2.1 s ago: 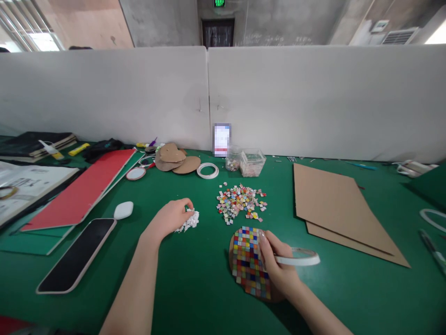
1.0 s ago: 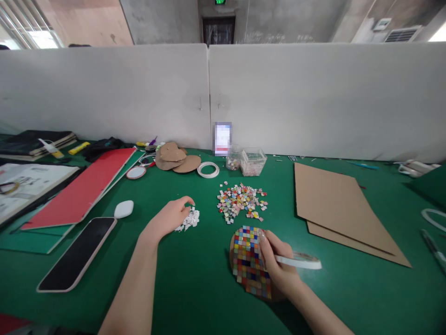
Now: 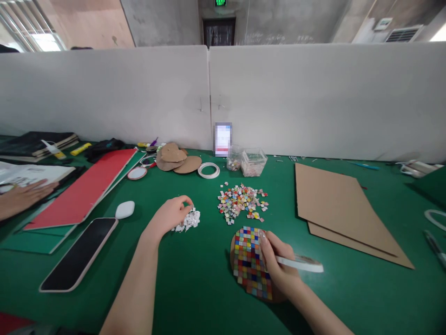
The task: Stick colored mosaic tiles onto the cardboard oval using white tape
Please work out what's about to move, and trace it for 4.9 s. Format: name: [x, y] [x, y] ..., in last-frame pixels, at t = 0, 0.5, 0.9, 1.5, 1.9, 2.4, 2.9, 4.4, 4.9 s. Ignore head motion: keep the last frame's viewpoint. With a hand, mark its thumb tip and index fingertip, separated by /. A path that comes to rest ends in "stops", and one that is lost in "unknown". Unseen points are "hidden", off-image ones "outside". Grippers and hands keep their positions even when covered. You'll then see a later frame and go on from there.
white tape roll: [300, 263] [295, 260] [283, 252] [266, 263] [254, 236] [255, 230] [254, 227] [248, 239] [244, 237]
left hand: [194, 207]/[193, 210] [229, 219]/[222, 230] [264, 249]/[252, 256] [256, 255]/[267, 245] [242, 222]/[247, 223] [244, 230]/[258, 220] [245, 222]/[249, 217] [244, 223]/[246, 231] [230, 211]/[233, 214]
right hand: [260, 240]/[269, 256] [257, 241]/[261, 258] [253, 245]/[253, 261] [267, 302]/[270, 301] [268, 250]/[256, 247] [255, 239]/[250, 251] [258, 234]/[249, 237] [249, 242]/[252, 263] [249, 243]/[246, 260]

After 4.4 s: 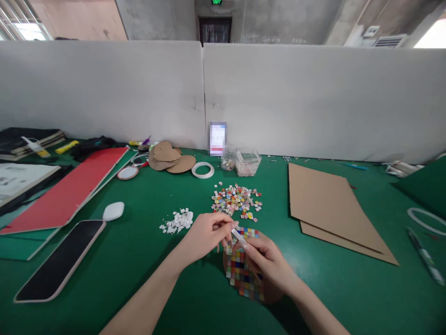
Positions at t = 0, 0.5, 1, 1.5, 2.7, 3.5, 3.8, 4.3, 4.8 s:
white tape roll: [240, 240] [237, 238] [235, 239] [237, 239] [239, 239] [261, 233] [256, 241] [256, 242] [265, 239]
left hand: [236, 224]/[238, 232] [223, 212]/[226, 215] [231, 221]/[232, 235] [233, 224]/[234, 232] [236, 219]/[236, 203] [227, 211]/[230, 202] [246, 234]/[253, 225] [253, 237]/[251, 220] [249, 248]/[248, 253]
right hand: [242, 243]/[244, 264] [242, 245]/[238, 262] [240, 246]/[249, 268] [240, 242]/[243, 262] [242, 241]/[249, 264] [273, 218]/[268, 239] [251, 231]/[245, 260] [250, 235]/[247, 253] [254, 232]/[253, 251]

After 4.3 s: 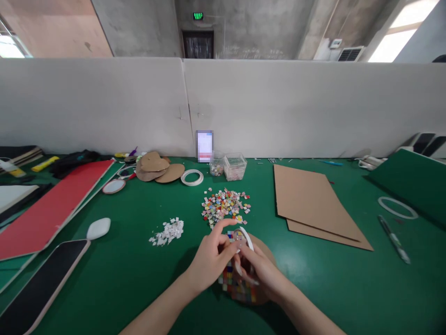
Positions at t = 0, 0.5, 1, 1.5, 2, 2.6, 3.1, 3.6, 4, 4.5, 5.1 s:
white tape roll: [244, 245] [253, 241] stops
left hand: [240, 240]/[238, 224] [238, 252]/[237, 257] [235, 251]/[238, 256] [237, 257]/[238, 261] [239, 257]/[239, 261] [237, 256]/[237, 261] [236, 251]/[233, 261] [234, 258]/[232, 262] [222, 242]/[223, 245] [195, 224]/[192, 230] [172, 224]/[176, 228]
right hand: [238, 239]/[237, 257] [242, 235]/[242, 254] [240, 237]/[236, 250] [241, 238]/[236, 253] [241, 238]/[237, 251] [241, 238]/[237, 252] [240, 238]/[242, 259] [238, 241]/[234, 255] [242, 236]/[246, 259] [242, 236]/[250, 252] [250, 230]/[247, 249]

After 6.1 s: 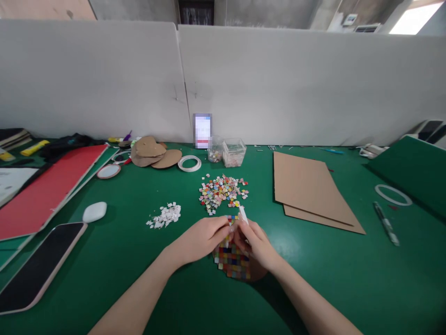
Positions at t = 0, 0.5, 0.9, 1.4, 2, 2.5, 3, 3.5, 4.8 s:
yellow mosaic tile: [231, 223] hidden hidden hidden hidden [216, 226] [215, 228] [211, 239] hidden
left hand: [232, 227]/[224, 239] [216, 210]/[208, 223] [217, 221]/[212, 225] [214, 222]/[213, 223] [211, 217]/[207, 222] [216, 219]/[211, 223] [211, 233]/[214, 227] [217, 245]/[205, 241] [213, 236]/[203, 245]
right hand: [239, 217]/[243, 247] [239, 212]/[234, 223] [234, 217]/[238, 232] [234, 216]/[241, 231] [234, 216]/[238, 231] [234, 217]/[239, 233] [234, 217]/[232, 222] [231, 223]/[226, 227] [231, 222]/[231, 232]

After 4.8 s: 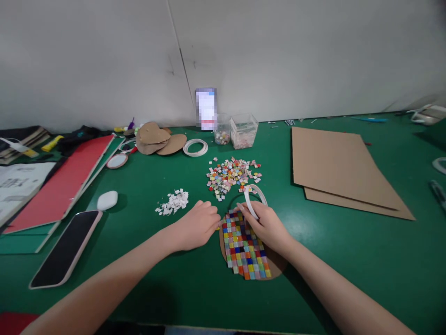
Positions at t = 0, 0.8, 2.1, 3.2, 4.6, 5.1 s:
white tape roll: [256, 201] [256, 202] [255, 201] [256, 201] [263, 198] [265, 198]
left hand: [222, 223]/[212, 231] [223, 219]/[214, 232] [218, 224]/[218, 229] [222, 212]/[215, 219] unknown
right hand: [241, 208]/[242, 218] [241, 207]/[240, 216] [242, 208]/[239, 216] [242, 209]/[236, 210] [250, 201]/[243, 208] [253, 199]/[244, 205]

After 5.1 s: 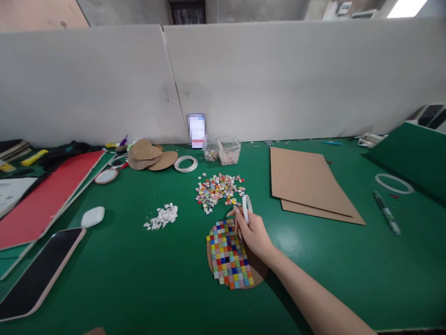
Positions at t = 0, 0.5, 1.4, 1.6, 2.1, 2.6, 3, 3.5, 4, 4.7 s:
white tape roll: [247, 209] [251, 209] [253, 201] [253, 200] [254, 191] [250, 193] [250, 193] [255, 191] [268, 190] [265, 191]
right hand: [236, 211]/[229, 217] [240, 209]/[233, 216] [241, 202]/[235, 195] [241, 201]/[237, 193] [232, 197]/[235, 186] [235, 199]/[234, 189] [236, 197]/[236, 191] [239, 193]/[243, 185] [254, 186]/[258, 182] [250, 188]/[256, 183]

